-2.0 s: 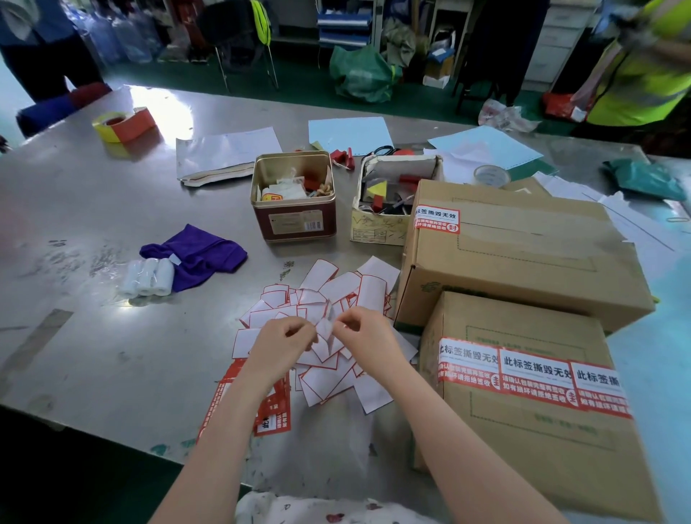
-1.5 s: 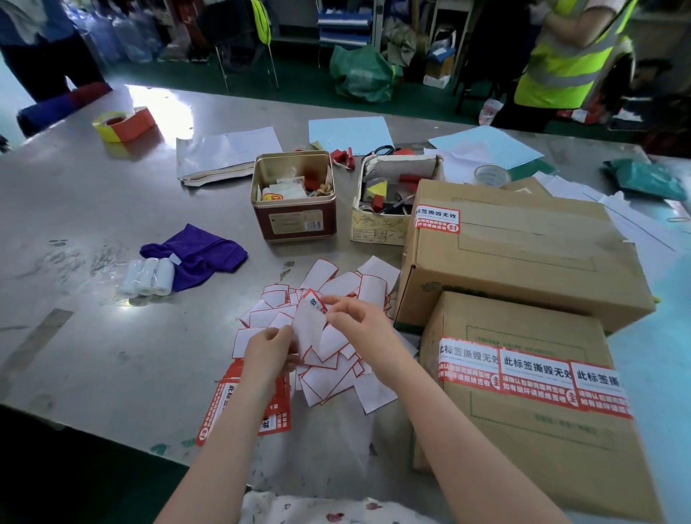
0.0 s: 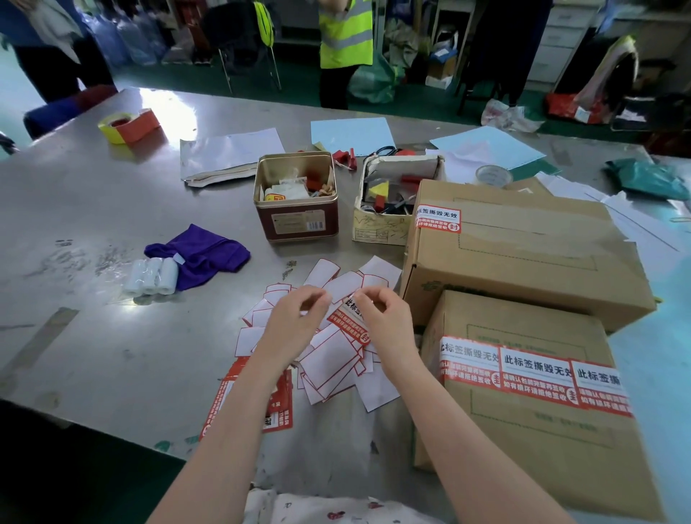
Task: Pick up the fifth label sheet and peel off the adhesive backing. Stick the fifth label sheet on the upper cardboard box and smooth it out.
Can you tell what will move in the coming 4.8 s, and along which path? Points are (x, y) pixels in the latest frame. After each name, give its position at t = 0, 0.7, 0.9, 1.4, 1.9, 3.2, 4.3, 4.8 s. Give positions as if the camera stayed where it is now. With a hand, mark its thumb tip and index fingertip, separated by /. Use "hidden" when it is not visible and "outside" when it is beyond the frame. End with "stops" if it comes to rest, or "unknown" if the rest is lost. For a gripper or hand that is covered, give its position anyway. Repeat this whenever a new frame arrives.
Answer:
red and white seal label: (351, 320) (383, 274) (425, 250) (480, 219) (480, 223) (483, 226) stops
left hand: (329, 292)/(331, 293) (357, 245)/(362, 250) (397, 224)/(404, 230) (453, 194)/(445, 203) (443, 215)/(446, 209) (478, 226)/(456, 210) (485, 243)/(453, 222) (506, 245)/(478, 215)
right hand: (359, 289)/(354, 291) (425, 251)/(421, 249) (469, 233)/(451, 258) (519, 208)/(515, 233) (520, 208)/(512, 227) (516, 209)/(511, 232) (528, 209)/(532, 204) (574, 216)/(560, 225)

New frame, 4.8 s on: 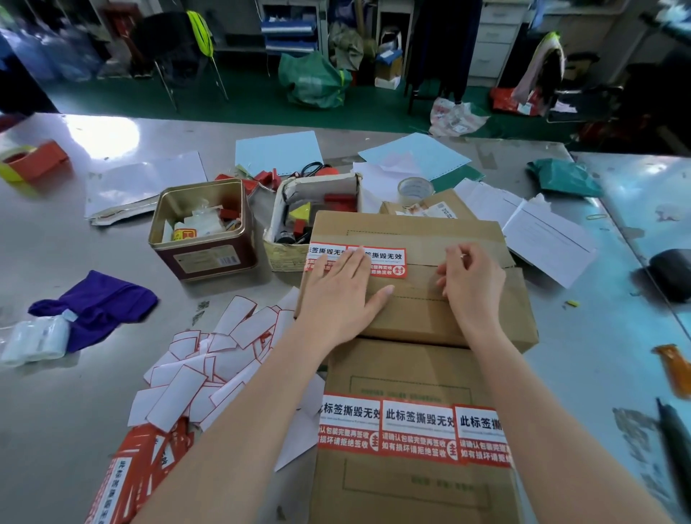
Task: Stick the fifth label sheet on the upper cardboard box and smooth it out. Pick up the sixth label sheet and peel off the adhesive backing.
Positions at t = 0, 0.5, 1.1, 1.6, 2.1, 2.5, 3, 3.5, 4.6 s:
red and white seal label: hidden hidden hidden hidden (114, 488) (114, 488) (115, 489) (121, 482) (159, 440)
red and white seal label: hidden hidden hidden hidden hidden hidden hidden (99, 497) (152, 417)
left hand: (389, 284)/(368, 249) (417, 292)/(411, 259) (291, 309)/(291, 287) (147, 441)/(149, 411) (126, 487)/(116, 447) (130, 487)/(125, 441) (132, 489)/(125, 442) (134, 438)/(122, 444) (143, 415)/(137, 420)
right hand: (456, 245)/(445, 255) (450, 247)/(437, 253) (361, 299)/(338, 286) (190, 404)/(179, 407) (192, 466)/(179, 470) (196, 459)/(182, 463) (201, 454)/(185, 461) (213, 444)/(195, 448) (190, 434)/(197, 433)

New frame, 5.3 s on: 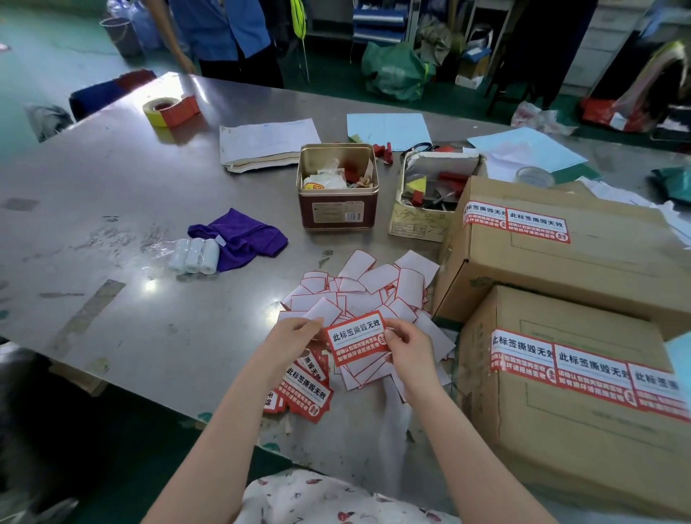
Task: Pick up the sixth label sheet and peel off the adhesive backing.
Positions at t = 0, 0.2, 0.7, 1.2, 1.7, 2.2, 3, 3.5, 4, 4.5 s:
red and white seal label: (357, 337) (363, 341) (348, 343) (341, 348) (342, 345) (345, 344) (352, 344) (347, 331) (354, 343) (372, 312)
white backing paper with red edge: hidden hidden hidden hidden hidden hidden (350, 345) (339, 331) (339, 328) (341, 336)
left hand: (324, 319)/(330, 335) (334, 331)/(338, 346) (337, 334)/(338, 355) (340, 337)/(349, 354) (339, 335)/(352, 343) (344, 329)/(353, 339) (347, 332)/(354, 344) (322, 330)/(327, 339) (321, 340)/(336, 342) (319, 334)/(330, 323)
right hand: (389, 326)/(382, 318) (394, 329)/(387, 321) (363, 333)/(358, 325) (348, 343)/(337, 334) (351, 338)/(340, 329) (346, 332)/(340, 330) (359, 330)/(352, 338) (351, 330)/(345, 335) (358, 320)/(351, 325) (392, 296)/(384, 292)

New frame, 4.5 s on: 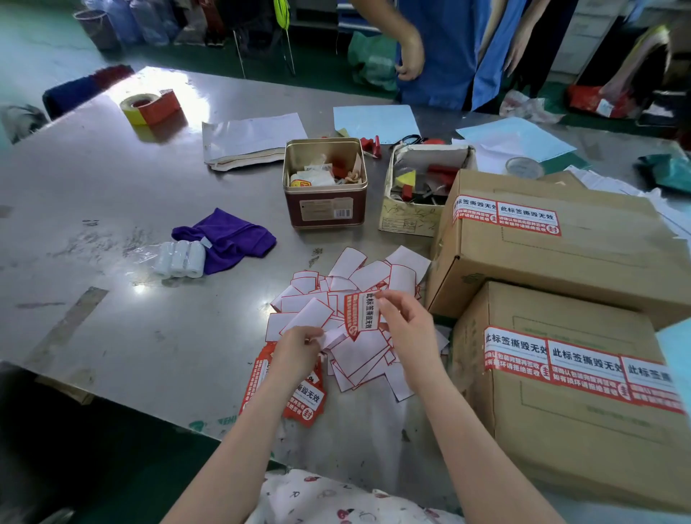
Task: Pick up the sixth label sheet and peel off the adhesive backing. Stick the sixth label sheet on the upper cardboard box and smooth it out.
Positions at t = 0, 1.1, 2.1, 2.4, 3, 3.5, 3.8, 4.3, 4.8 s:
red and white seal label: (362, 313) (363, 318) (360, 298) (391, 285) (541, 243) (598, 220) (589, 225) stops
left hand: (310, 337)/(321, 325) (351, 298)/(352, 297) (333, 275)/(337, 283) (360, 267)/(363, 273) (509, 215)/(495, 223) (539, 216)/(533, 209) (540, 219)/(533, 209) (558, 230)/(555, 227) (581, 228)/(551, 206)
right hand: (382, 296)/(374, 292) (374, 306)/(363, 302) (384, 290)/(387, 287) (422, 271)/(428, 261) (586, 228)/(584, 233) (641, 206)/(638, 209) (630, 211)/(626, 215) (625, 214)/(619, 219) (624, 215)/(618, 220)

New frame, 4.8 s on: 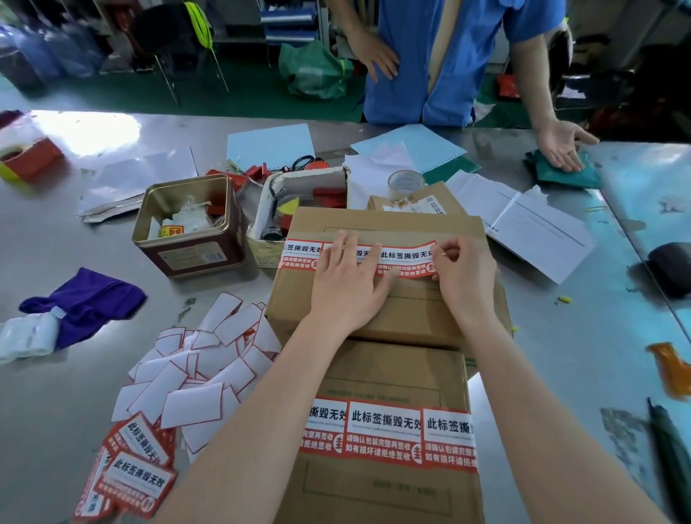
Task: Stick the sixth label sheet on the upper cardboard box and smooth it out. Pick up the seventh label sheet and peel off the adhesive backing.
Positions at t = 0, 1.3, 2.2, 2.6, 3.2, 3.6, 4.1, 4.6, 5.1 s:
left hand: (394, 265)/(377, 240) (435, 302)/(409, 251) (395, 303)/(390, 267) (392, 310)/(383, 270) (385, 310)/(376, 272) (250, 308)/(253, 281) (122, 406)/(133, 386) (118, 467)/(112, 430) (111, 468)/(109, 449)
right hand: (440, 244)/(438, 249) (498, 247)/(484, 248) (438, 287)/(417, 265) (437, 302)/(416, 277) (436, 311)/(415, 290) (315, 321)/(296, 302) (167, 396)/(158, 393) (148, 467)/(151, 463) (150, 467)/(154, 465)

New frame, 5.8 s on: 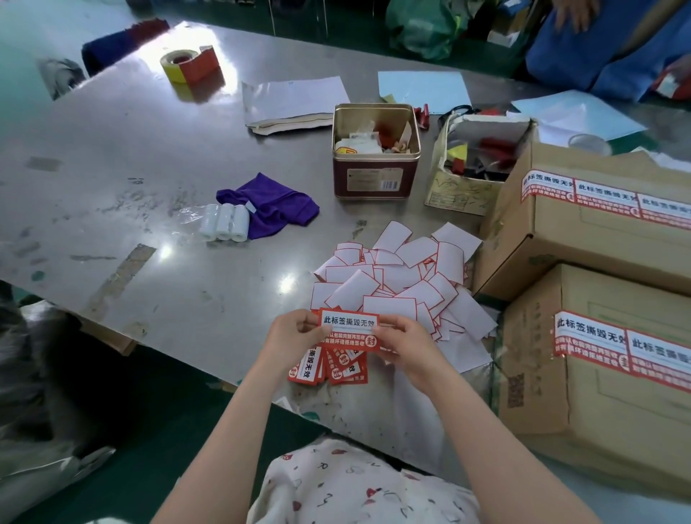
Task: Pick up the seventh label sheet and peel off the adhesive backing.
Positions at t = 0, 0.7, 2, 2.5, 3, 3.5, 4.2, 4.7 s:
red and white seal label: (350, 330) (368, 321) (372, 308) (381, 304) (383, 307) (361, 294) (364, 310) (364, 312)
left hand: (331, 322)/(325, 324) (341, 314)/(340, 324) (340, 311)/(341, 323) (345, 302)/(351, 309) (353, 320)/(358, 325) (353, 299)/(360, 305) (362, 298)/(368, 301) (360, 297)/(369, 303)
right hand: (374, 325)/(371, 319) (393, 298)/(388, 294) (402, 285)/(394, 290) (411, 280)/(402, 284) (411, 280)/(405, 282) (367, 300)/(364, 289) (369, 306)/(362, 297) (369, 305)/(361, 295)

